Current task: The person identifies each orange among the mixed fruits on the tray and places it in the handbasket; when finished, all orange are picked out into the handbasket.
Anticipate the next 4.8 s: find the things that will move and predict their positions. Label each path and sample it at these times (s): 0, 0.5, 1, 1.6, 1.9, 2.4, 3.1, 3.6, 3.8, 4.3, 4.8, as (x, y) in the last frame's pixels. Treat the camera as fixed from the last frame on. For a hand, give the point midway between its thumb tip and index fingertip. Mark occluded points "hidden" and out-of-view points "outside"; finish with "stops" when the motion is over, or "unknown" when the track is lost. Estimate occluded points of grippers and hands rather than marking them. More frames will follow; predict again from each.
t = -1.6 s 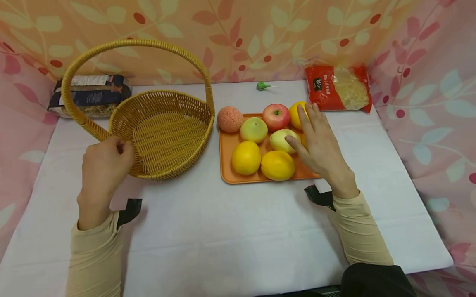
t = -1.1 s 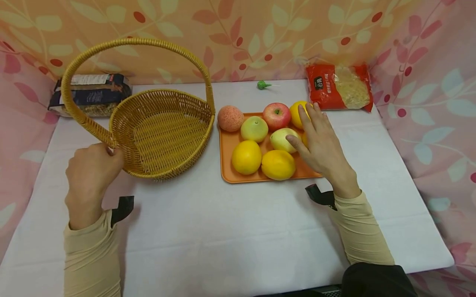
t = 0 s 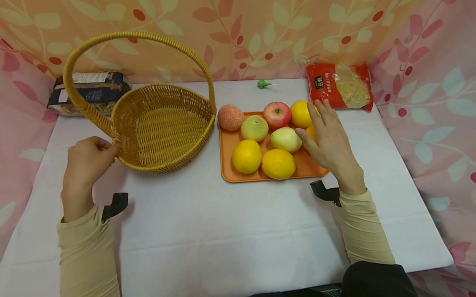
yellow orange: (314, 139) (314, 139) (316, 141) (316, 140) (315, 140) (316, 137) (312, 126) (284, 105) (257, 103) (207, 109) (182, 110)
right hand: (303, 116) (314, 117) (312, 135) (313, 138) (313, 138) (315, 135) (313, 123) (284, 106) (258, 104) (205, 109) (177, 113)

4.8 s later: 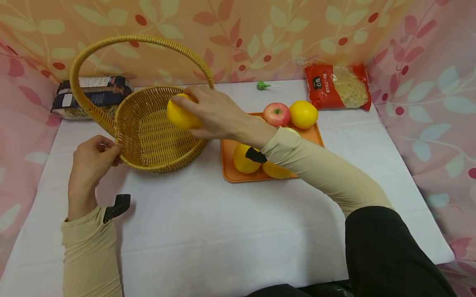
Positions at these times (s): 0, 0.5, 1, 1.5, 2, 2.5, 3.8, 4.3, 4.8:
yellow orange: (184, 111) (180, 111) (184, 114) (189, 116) (189, 116) stops
right hand: (179, 114) (173, 113) (176, 114) (182, 114) (182, 113) (179, 113) (214, 107) (285, 94) (299, 106)

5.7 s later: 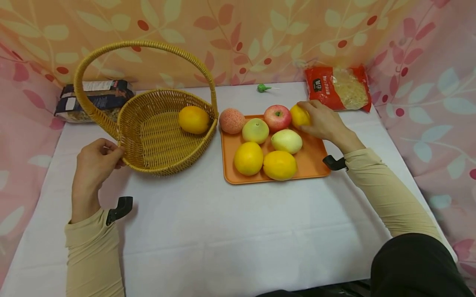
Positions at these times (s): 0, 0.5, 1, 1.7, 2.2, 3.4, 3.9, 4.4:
yellow orange: (303, 116) (304, 116) (303, 106) (286, 103) (263, 107) (183, 123) (171, 131) (172, 137)
right hand: (299, 115) (301, 114) (302, 104) (283, 102) (259, 107) (176, 128) (167, 134) (166, 141)

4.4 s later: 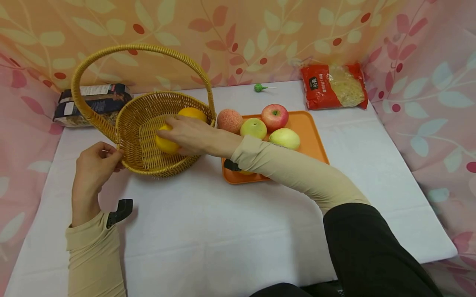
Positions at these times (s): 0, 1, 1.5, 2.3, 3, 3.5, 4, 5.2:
yellow orange: (170, 139) (177, 144) (179, 144) stops
right hand: (165, 143) (172, 143) (175, 144) (178, 139) (227, 140) (240, 164) stops

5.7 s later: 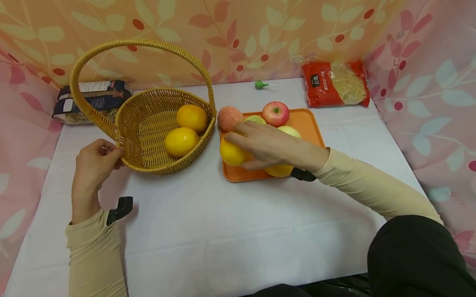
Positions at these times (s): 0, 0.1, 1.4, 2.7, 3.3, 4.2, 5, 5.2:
yellow orange: (236, 150) (233, 148) (171, 122) (143, 138) (146, 149) (147, 153) stops
right hand: (231, 152) (228, 149) (165, 126) (136, 140) (138, 150) (140, 154) (179, 148) (212, 146)

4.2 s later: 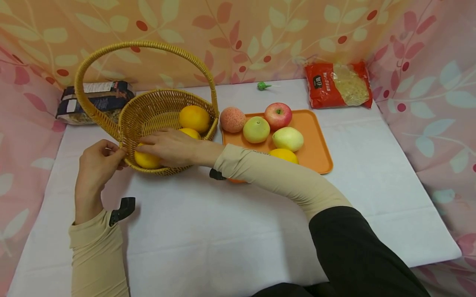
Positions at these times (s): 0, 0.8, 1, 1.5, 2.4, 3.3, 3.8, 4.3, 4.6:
yellow orange: (283, 161) (283, 161) (283, 161) (283, 161) (281, 164) (281, 164) (280, 164) (272, 160) (259, 151)
right hand: (143, 154) (182, 148) (215, 147) (260, 162) (273, 171) (274, 168) (273, 168) (264, 160) (251, 153)

